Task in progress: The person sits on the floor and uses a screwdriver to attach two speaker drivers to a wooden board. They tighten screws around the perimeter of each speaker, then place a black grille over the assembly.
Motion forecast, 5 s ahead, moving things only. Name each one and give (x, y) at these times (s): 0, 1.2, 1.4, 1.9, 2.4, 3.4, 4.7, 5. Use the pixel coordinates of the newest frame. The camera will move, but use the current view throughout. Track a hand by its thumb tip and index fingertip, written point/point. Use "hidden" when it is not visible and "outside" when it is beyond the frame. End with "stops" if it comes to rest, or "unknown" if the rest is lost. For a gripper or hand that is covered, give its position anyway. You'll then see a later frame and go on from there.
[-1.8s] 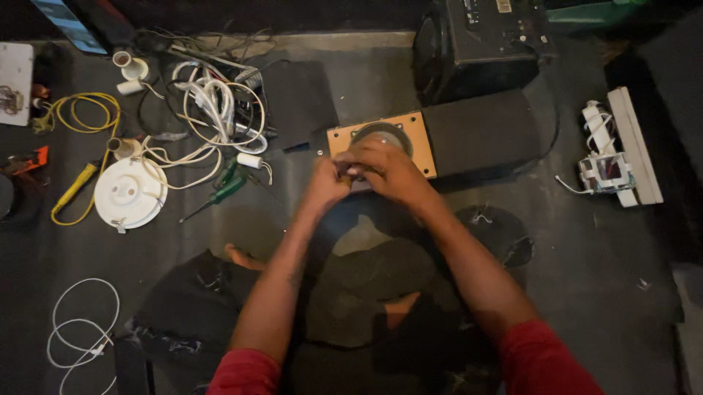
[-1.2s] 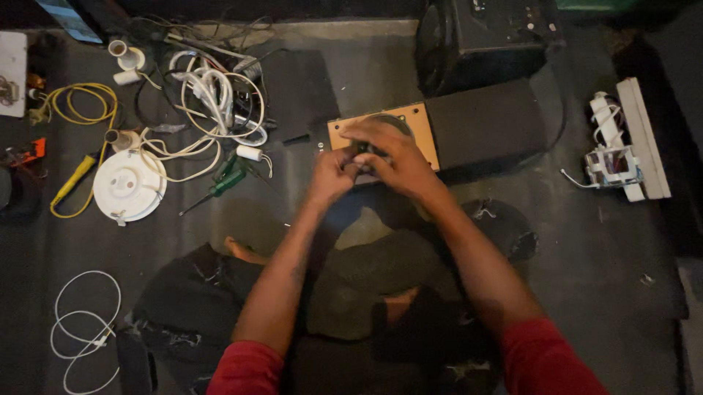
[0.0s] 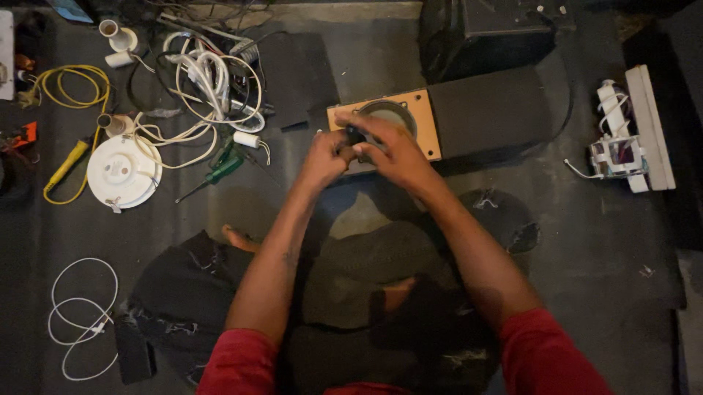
green-handled screwdriver: (353, 135) (362, 138) (373, 125) (357, 142) (359, 138) (368, 155) (433, 141) (424, 148)
left hand: (354, 147)/(352, 149) (362, 150)/(363, 146) (362, 149)/(366, 149) (363, 152)/(366, 148) (363, 149)/(363, 152) (345, 132)/(371, 131) (394, 148)/(401, 132) (392, 162)/(401, 149)
right hand: (354, 150)/(344, 118) (363, 147)/(355, 124) (360, 143)/(368, 117) (362, 152)/(342, 126) (356, 145)/(357, 126) (366, 167)/(365, 147) (420, 146)/(420, 141) (416, 153)/(414, 144)

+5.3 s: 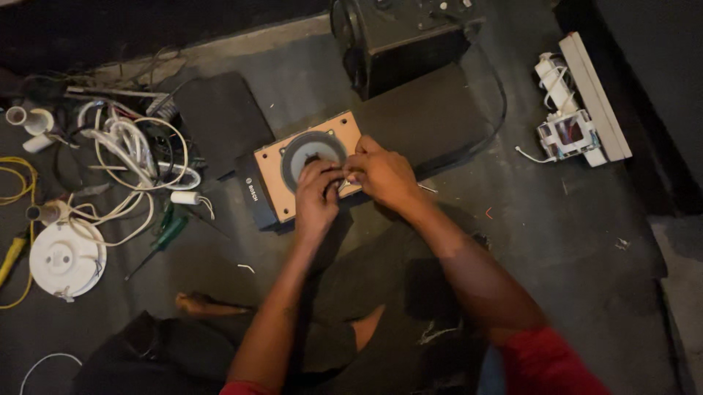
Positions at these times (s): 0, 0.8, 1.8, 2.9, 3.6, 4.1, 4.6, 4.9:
green-handled screwdriver: (423, 187) (426, 183) (419, 174) (342, 149) (337, 155) (332, 157) (331, 159) (338, 146)
left hand: (335, 186)/(343, 172) (310, 183)/(314, 166) (349, 190)/(342, 178) (350, 186)/(346, 175) stops
right hand: (349, 178)/(347, 170) (352, 178)/(352, 172) (351, 181)/(352, 174) (327, 129)/(329, 132) (329, 130)/(323, 138) (335, 143)/(316, 145) (327, 157)/(311, 144) (331, 150)/(322, 122)

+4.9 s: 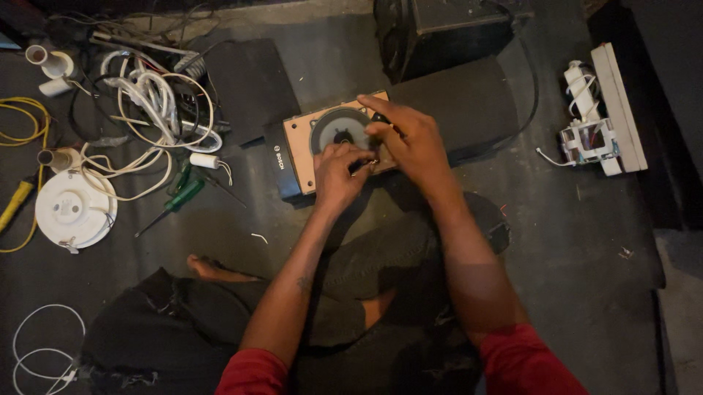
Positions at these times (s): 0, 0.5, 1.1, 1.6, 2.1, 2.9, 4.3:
green-handled screwdriver: (378, 123) (381, 132) (382, 128) (373, 126) (374, 139) (374, 135) (375, 131)
left hand: (371, 169)/(371, 155) (369, 157)/(368, 140) (374, 153)/(371, 132) (366, 150)/(368, 132) (382, 154)/(379, 134) (375, 143)/(374, 130) (372, 146)/(375, 134)
right hand: (370, 126)/(365, 96) (361, 143)/(379, 119) (363, 135)/(388, 119) (357, 130)/(383, 118) (373, 128)/(376, 116) (361, 144)/(362, 121) (373, 140)/(358, 119)

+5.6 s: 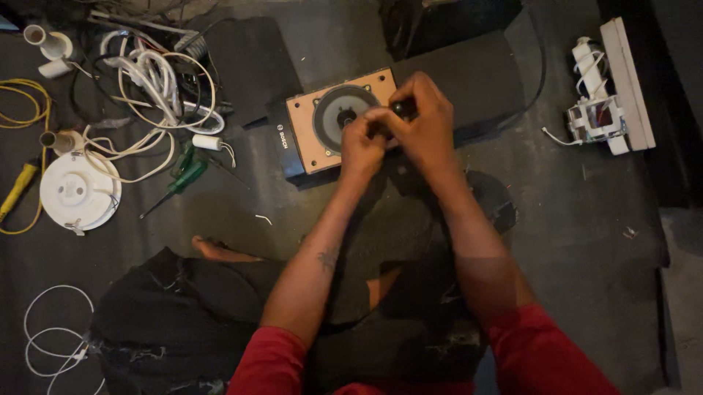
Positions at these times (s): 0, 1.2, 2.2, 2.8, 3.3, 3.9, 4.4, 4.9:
green-handled screwdriver: (400, 110) (394, 66) (305, 61) (307, 61) (322, 61) (378, 78) (399, 97) (393, 101)
left hand: (386, 132)/(394, 113) (384, 134)/(375, 115) (336, 83)/(327, 81) (342, 81)/(328, 67) (328, 74)/(317, 69) (356, 102)/(351, 84) (371, 145)/(372, 128) (372, 142)/(374, 126)
right hand: (373, 108)/(396, 97) (376, 111)/(391, 109) (378, 106)/(387, 106) (316, 80)/(313, 37) (334, 63)/(337, 28) (369, 87)/(374, 51) (398, 100)/(399, 66) (394, 106)/(392, 76)

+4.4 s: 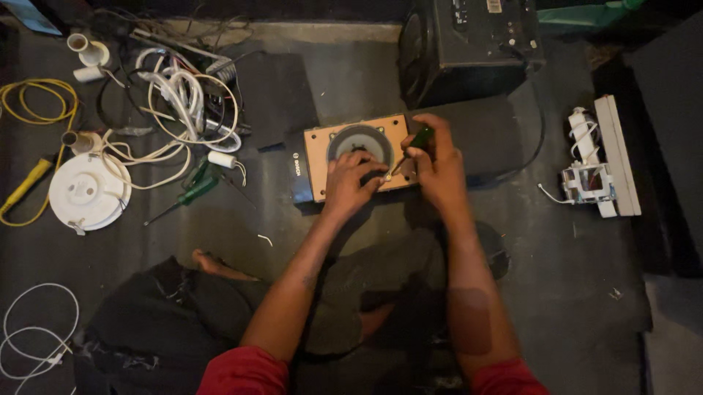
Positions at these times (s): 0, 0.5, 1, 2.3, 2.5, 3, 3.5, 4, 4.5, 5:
green-handled screwdriver: (415, 145) (409, 148) (411, 152) (410, 153) (403, 157) (387, 163) (387, 154) (414, 149) (409, 150) (385, 206)
left hand: (382, 184)/(384, 169) (384, 181)/(386, 167) (383, 183)/(386, 169) (386, 183)/(387, 170) (384, 183)/(385, 169) (382, 173)/(387, 162) (383, 173)/(383, 155) (390, 168)/(390, 159) (367, 168)/(366, 152) (354, 164)/(351, 143)
right hand: (414, 148)/(418, 118) (409, 153)/(411, 126) (413, 156)/(413, 133) (408, 160)/(410, 136) (402, 162)/(404, 140) (391, 169)/(377, 141) (379, 158)/(389, 140) (399, 144)/(418, 136) (397, 145)/(406, 130) (383, 162)/(396, 148)

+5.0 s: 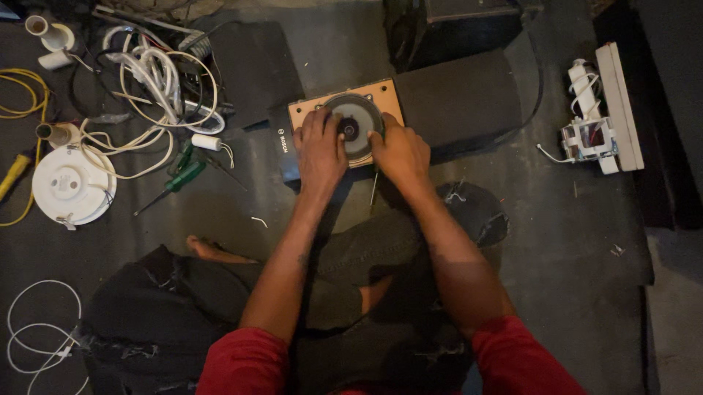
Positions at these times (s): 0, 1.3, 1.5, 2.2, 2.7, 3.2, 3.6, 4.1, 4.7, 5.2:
green-handled screwdriver: (376, 179) (354, 200) (343, 143) (326, 152) (321, 150) (315, 153) (318, 152) (314, 151) (320, 124) (324, 129)
long black speaker cabinet with wooden panel: (400, 113) (341, 148) (343, 148) stops
left hand: (340, 137)/(336, 115) (321, 127)/(327, 116) (318, 120)/(322, 111) (311, 145)/(313, 153) (317, 156)/(316, 149) (315, 158)/(315, 150) (318, 154)/(315, 150) (317, 153)/(313, 146) (318, 131)/(321, 130) (324, 140)/(323, 138)
right hand: (371, 133)/(384, 117) (331, 165)/(321, 154) (343, 131)/(338, 104) (304, 195)/(285, 182) (343, 152)/(338, 136) (346, 140)/(348, 121) (344, 144)/(348, 113) (347, 140)/(347, 115) (345, 144)/(349, 119) (346, 138)/(351, 119)

